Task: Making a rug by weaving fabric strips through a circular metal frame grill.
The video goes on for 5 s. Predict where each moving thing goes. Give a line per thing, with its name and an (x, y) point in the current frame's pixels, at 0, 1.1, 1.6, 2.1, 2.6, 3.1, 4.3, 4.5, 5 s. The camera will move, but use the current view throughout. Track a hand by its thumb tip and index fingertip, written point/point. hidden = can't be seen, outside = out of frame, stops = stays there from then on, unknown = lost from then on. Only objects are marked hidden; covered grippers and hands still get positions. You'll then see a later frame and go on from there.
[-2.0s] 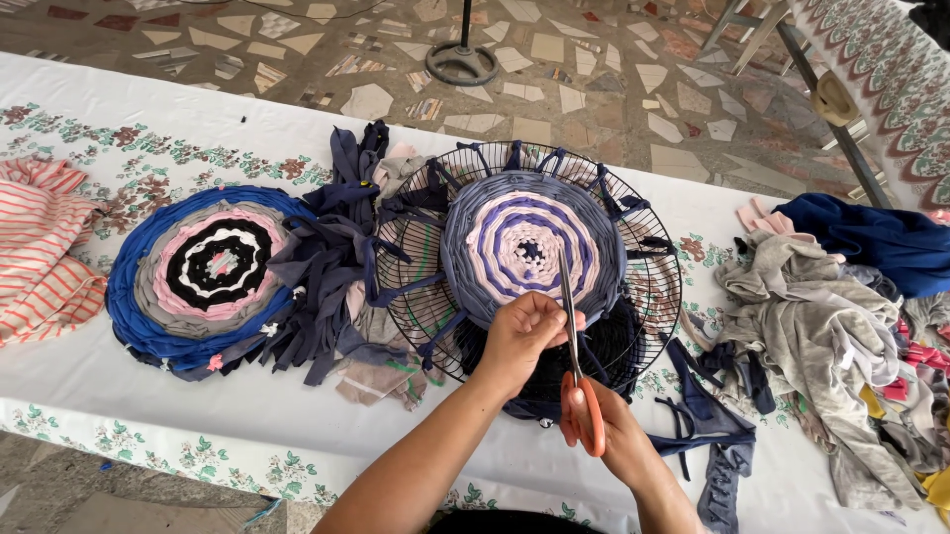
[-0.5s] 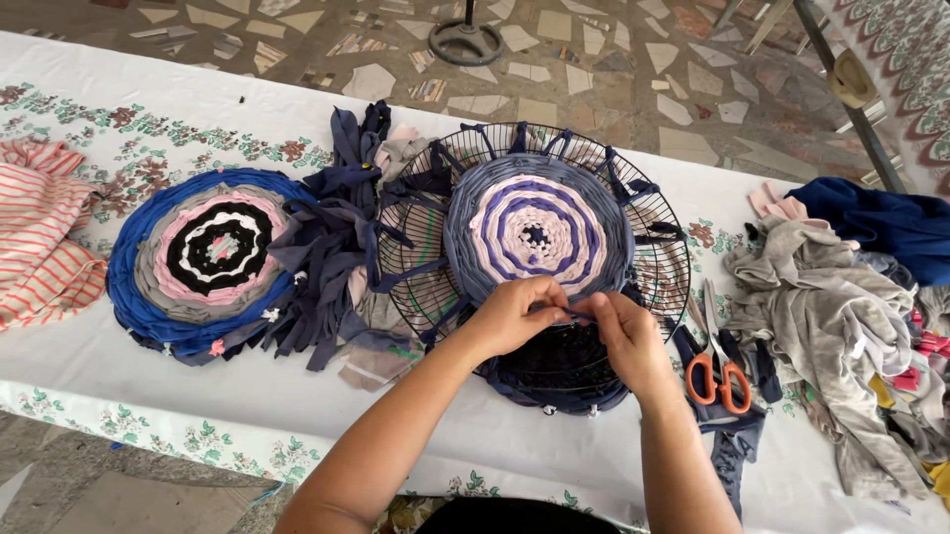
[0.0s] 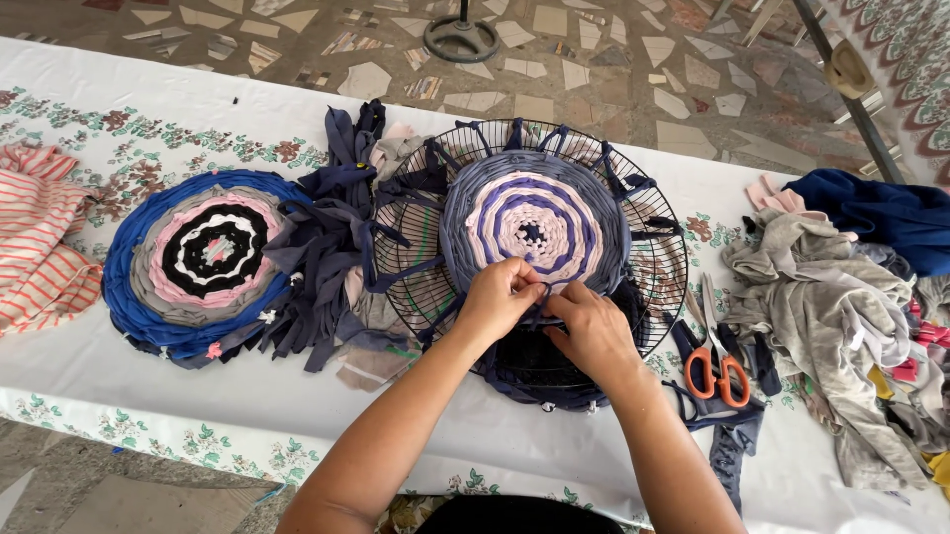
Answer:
left hand: (543, 290)/(535, 286) (543, 321)/(544, 319) (535, 346)/(531, 338) (524, 320)/(539, 318) (560, 283)/(585, 276) (536, 325)/(537, 317) (532, 315)/(535, 311) (532, 313)/(544, 298) (528, 323)/(541, 313)
right hand: (552, 334)/(550, 314) (560, 340)/(558, 325) (562, 335)/(565, 323) (561, 364)/(569, 361) (557, 315)/(550, 313) (576, 318)/(566, 308) (548, 321)/(556, 323) (546, 324)/(551, 320) (549, 334)/(548, 322)

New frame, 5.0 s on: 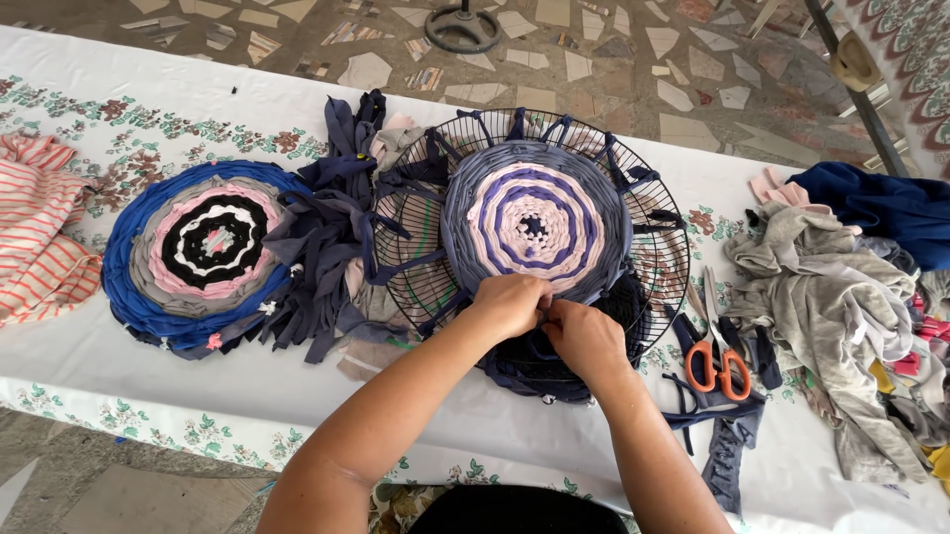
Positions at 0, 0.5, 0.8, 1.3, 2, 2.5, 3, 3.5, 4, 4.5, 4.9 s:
round wire grill with woven rug: (533, 228) (533, 228) (533, 228) (533, 228) (533, 228) (535, 228) (569, 253) stops
left hand: (529, 315)/(541, 305) (538, 301)/(535, 302) (535, 277)/(533, 278) (545, 273)/(538, 267) (548, 316)/(550, 309) (539, 322)/(533, 317) (515, 316)/(514, 311) (497, 319)/(498, 309) (503, 335)/(505, 326) (508, 332)/(505, 318) (503, 323)/(500, 321)
right hand: (550, 326)/(548, 314) (548, 326)/(554, 324) (528, 352)/(560, 328) (549, 349)/(556, 347) (564, 363)/(565, 352) (609, 318)/(610, 306) (559, 424)/(573, 403) (509, 382)/(536, 374) (532, 334)/(531, 324) (512, 309)/(512, 309) (512, 337)/(517, 313)

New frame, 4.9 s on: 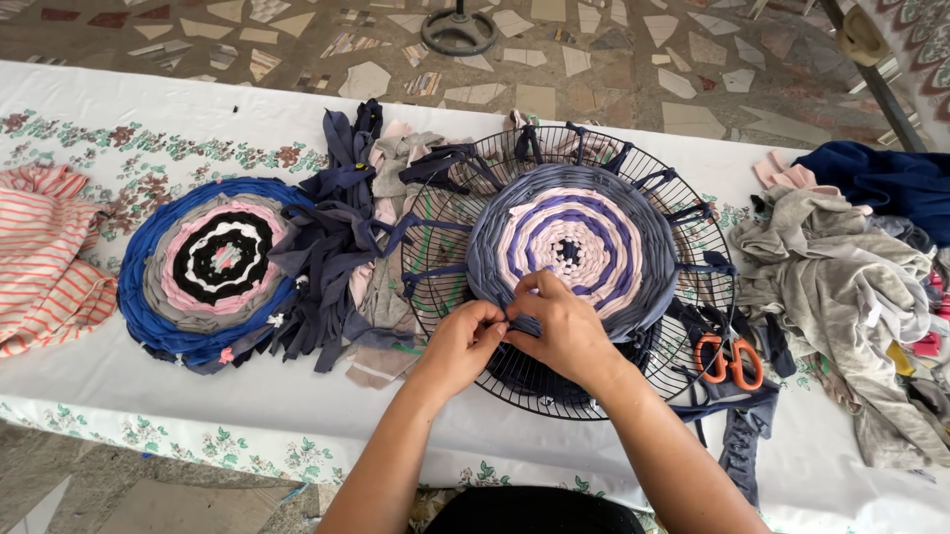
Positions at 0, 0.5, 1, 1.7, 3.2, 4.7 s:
left hand: (504, 326)/(502, 324) (505, 330)/(499, 329) (510, 332)/(502, 330) (494, 347)/(482, 343) (512, 328)/(511, 326) (495, 311)/(501, 294)
right hand: (513, 339)/(517, 315) (541, 344)/(546, 327) (533, 327)/(538, 327) (541, 316)/(552, 313) (523, 326)/(526, 325) (518, 354)/(506, 338)

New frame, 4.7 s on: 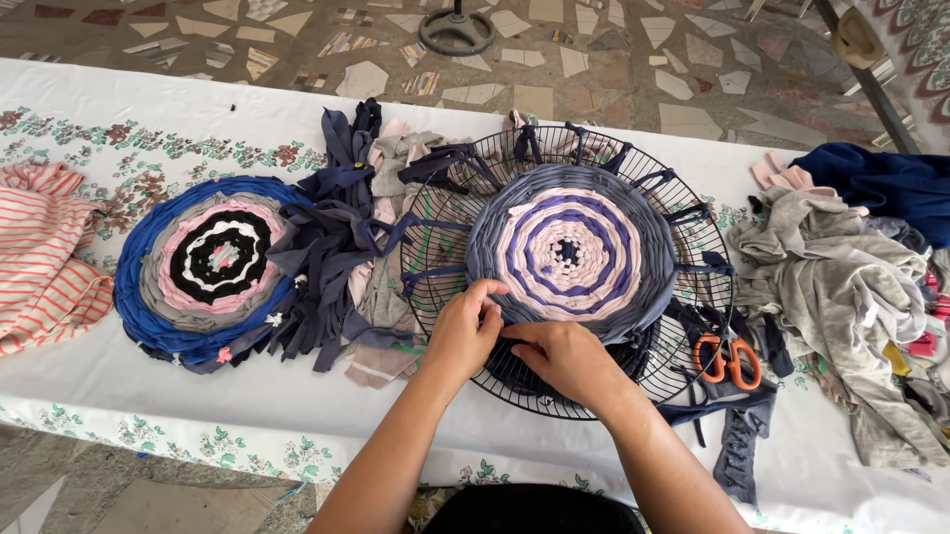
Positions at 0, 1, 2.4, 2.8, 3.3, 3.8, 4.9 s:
left hand: (496, 310)/(502, 293) (519, 334)/(505, 309) (505, 321)/(502, 325) (509, 327)/(503, 323) (497, 335)/(489, 335) (482, 342)/(481, 341) (512, 339)/(503, 325)
right hand: (519, 353)/(507, 337) (519, 295)/(511, 305) (516, 339)/(528, 328) (543, 315)/(550, 320) (567, 299)/(574, 301) (594, 296)/(602, 297) (598, 347)/(602, 331)

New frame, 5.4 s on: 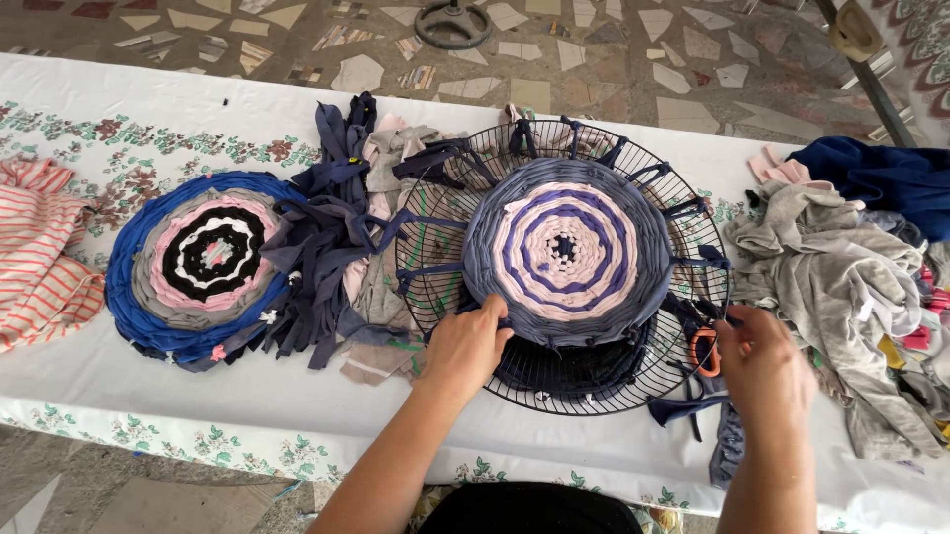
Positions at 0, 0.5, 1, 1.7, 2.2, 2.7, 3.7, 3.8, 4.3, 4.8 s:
orange-handled scissors: (710, 335) (722, 333) (772, 314) (615, 356) (565, 338) (566, 343) (554, 338) (556, 340) (595, 247) (585, 238)
left hand: (511, 335)/(497, 316) (501, 321)/(496, 312) (489, 329)/(491, 313) (514, 283)/(505, 280) (525, 286)/(514, 285) (517, 279)/(510, 277) (520, 280)/(508, 276) (523, 281)/(509, 277) (498, 289)/(496, 286) (512, 310)/(504, 308)
right hand: (713, 331)/(726, 316) (713, 366)/(745, 367) (754, 361)/(788, 365) (625, 406)/(653, 351) (581, 386)/(604, 343) (578, 370)/(605, 360) (572, 375)/(583, 333) (573, 373)/(585, 337) (602, 275)/(631, 276) (548, 272)/(544, 269)

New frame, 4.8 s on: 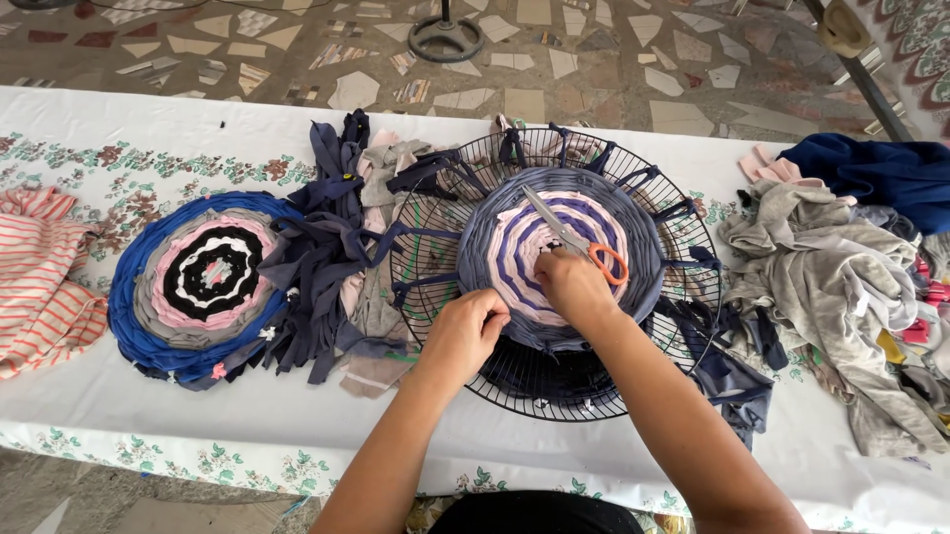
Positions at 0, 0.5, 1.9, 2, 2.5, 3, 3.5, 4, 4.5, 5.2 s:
orange-handled scissors: (577, 242) (577, 242) (564, 253) (574, 255) (564, 265) stops
left hand: (507, 319)/(499, 317) (509, 318)/(509, 312) (457, 373)/(458, 368) (447, 403)/(459, 388) (538, 420)/(552, 401) (550, 417)/(553, 412) (547, 407)/(546, 403) (538, 427)/(537, 421) (537, 416)/(537, 410) (531, 391)/(527, 382)
right hand: (543, 279)/(539, 277) (518, 353)/(514, 347) (590, 284)/(605, 264) (597, 293)/(620, 277) (596, 303)/(613, 283) (581, 414)/(593, 401) (563, 426)/(566, 414) (572, 408)/(577, 403) (571, 395)/(569, 387) (561, 416)/(555, 407)

